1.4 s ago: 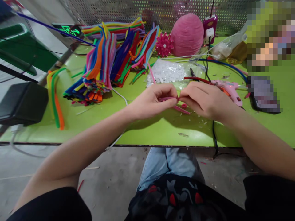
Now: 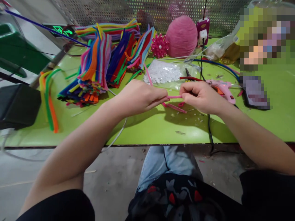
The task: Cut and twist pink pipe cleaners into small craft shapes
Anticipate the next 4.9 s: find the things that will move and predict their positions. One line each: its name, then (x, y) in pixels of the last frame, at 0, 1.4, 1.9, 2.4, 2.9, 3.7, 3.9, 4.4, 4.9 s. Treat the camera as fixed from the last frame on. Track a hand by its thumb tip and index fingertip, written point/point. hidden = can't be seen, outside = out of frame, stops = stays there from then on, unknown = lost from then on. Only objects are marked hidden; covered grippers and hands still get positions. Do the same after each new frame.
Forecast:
short light pink pipe cleaner: (175, 97) (175, 90) (168, 95) (175, 102) (174, 98) (172, 95) (172, 92) (172, 99) (170, 109)
dark pink pipe cleaner with pearl ends: (165, 105) (165, 105) (165, 105) (165, 105) (165, 105) (165, 105) (165, 105) (165, 105) (157, 97)
left hand: (167, 98)/(155, 103) (178, 92)/(177, 100) (171, 99)/(171, 90) (173, 101)/(165, 101) (167, 99)/(157, 98) (165, 97)/(152, 102) (162, 89)/(156, 99) (169, 97)/(161, 100) (155, 94)/(157, 90)
right hand: (182, 98)/(187, 101) (176, 92)/(186, 103) (169, 99)/(180, 111) (173, 101)/(185, 112) (178, 98)/(193, 109) (179, 98)/(187, 107) (182, 95)/(188, 105) (173, 101)/(185, 111) (179, 96)/(189, 100)

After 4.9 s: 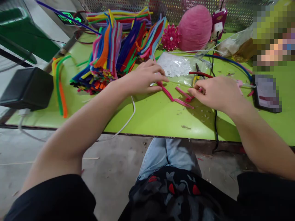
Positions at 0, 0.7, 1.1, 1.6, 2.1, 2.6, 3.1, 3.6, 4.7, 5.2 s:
short light pink pipe cleaner: (159, 65) (159, 65) (155, 74) (173, 59) (184, 66) (181, 69) (184, 83) (185, 86) (185, 89) (177, 88)
dark pink pipe cleaner with pearl ends: (165, 91) (176, 90) (171, 97) (168, 101) (168, 101) (168, 101) (168, 101) hidden hidden hidden
left hand: (164, 87)/(165, 84) (171, 93)/(174, 93) (159, 85)/(157, 89) (167, 77)/(162, 82) (182, 77)/(174, 81) (188, 79)/(180, 79) (180, 80)/(177, 84) (181, 99)/(178, 91) (182, 92)/(178, 95) (185, 88)/(181, 89)
right hand: (187, 91)/(197, 96) (183, 86)/(185, 90) (179, 96)/(181, 100) (197, 79)/(190, 65) (188, 74)/(188, 80) (180, 78)/(183, 82) (180, 89)/(180, 89) (182, 88)/(180, 89) (183, 90)/(186, 96) (182, 88)/(189, 93)

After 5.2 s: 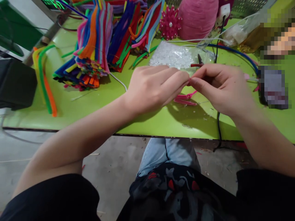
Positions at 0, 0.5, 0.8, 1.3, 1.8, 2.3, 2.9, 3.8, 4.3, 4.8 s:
short light pink pipe cleaner: (178, 83) (168, 81) (175, 82) (172, 83) (171, 95) (170, 106) (176, 90) (185, 84) (185, 86) (188, 95)
left hand: (187, 83)/(182, 84) (184, 84)/(181, 94) (183, 88)/(181, 88) (184, 84)/(180, 94) (187, 91)/(177, 92) (186, 102)/(179, 110) (183, 87)/(178, 94) (184, 90)/(182, 82) (184, 88)/(177, 94) (187, 95)/(182, 103)
right hand: (183, 82)/(192, 89) (188, 87)/(188, 94) (187, 86)/(193, 93) (189, 89)/(194, 93) (185, 85)/(191, 92) (191, 102)/(191, 113) (187, 89)/(190, 94) (193, 83)/(196, 88) (189, 87)/(193, 93) (191, 93)/(194, 99)

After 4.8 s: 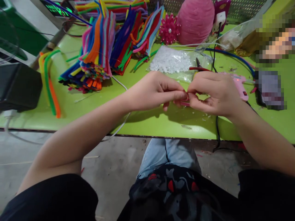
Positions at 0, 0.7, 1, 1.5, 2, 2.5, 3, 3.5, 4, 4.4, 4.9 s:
short light pink pipe cleaner: (186, 96) (205, 72) (183, 93) (185, 88) (181, 83) (181, 82) (177, 88) (188, 82) (181, 91) (183, 76) (170, 88)
left hand: (186, 96)/(180, 105) (171, 75)/(164, 85) (185, 95)/(175, 89) (164, 89)/(149, 95) (183, 83)/(171, 92) (181, 77)/(161, 91) (178, 86)/(171, 77) (159, 77)/(150, 78) (172, 85)/(161, 93) (163, 69)/(158, 72) (165, 90)/(164, 89)
right hand: (189, 95)/(192, 101) (208, 81)/(216, 91) (184, 92)/(197, 101) (194, 90)/(204, 96) (184, 89)/(199, 94) (194, 82)/(204, 87) (181, 94)/(192, 102) (191, 88)/(196, 97) (181, 97)/(190, 102) (188, 81)/(192, 89) unknown

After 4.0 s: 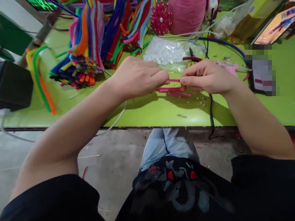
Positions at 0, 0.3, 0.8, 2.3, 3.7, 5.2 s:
short light pink pipe cleaner: (174, 80) (176, 65) (165, 80) (157, 76) stops
bunch of red and yellow beaded pipe cleaner loops: (194, 61) hidden hidden (208, 72) hidden (236, 81)
left hand: (165, 75)/(155, 84) (155, 59)/(151, 63) (159, 81)/(158, 81) (147, 70)/(145, 72) (114, 47)/(116, 42) (165, 15)/(179, 29)
right hand: (173, 85)/(183, 91) (181, 70)/(185, 78) unknown

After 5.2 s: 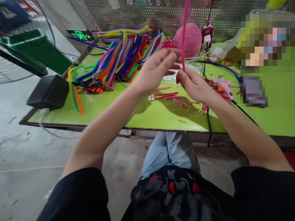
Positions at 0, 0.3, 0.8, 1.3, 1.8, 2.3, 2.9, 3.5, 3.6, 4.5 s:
long bright pink pipe cleaner: (184, 38) (162, 49) (180, 77) (186, 81) (183, 77) (184, 79) (176, 95) (173, 95) (172, 95) (174, 91)
left hand: (170, 50)/(179, 58) (166, 55)/(170, 68) (174, 78)/(178, 87) (182, 88)/(182, 92) (182, 79)/(180, 90) (183, 84)/(182, 94) (182, 77)/(183, 87) (183, 78)/(179, 91) (183, 79)/(179, 91) (183, 82)/(179, 91)
right hand: (176, 72)/(175, 84) (175, 88)/(177, 92) (187, 63)/(193, 72) (188, 63)/(194, 71) (178, 67)/(180, 67) (183, 64)/(181, 66) (179, 68)/(176, 75) (178, 71)/(176, 74) (178, 72)/(175, 75) (186, 64)/(184, 67)

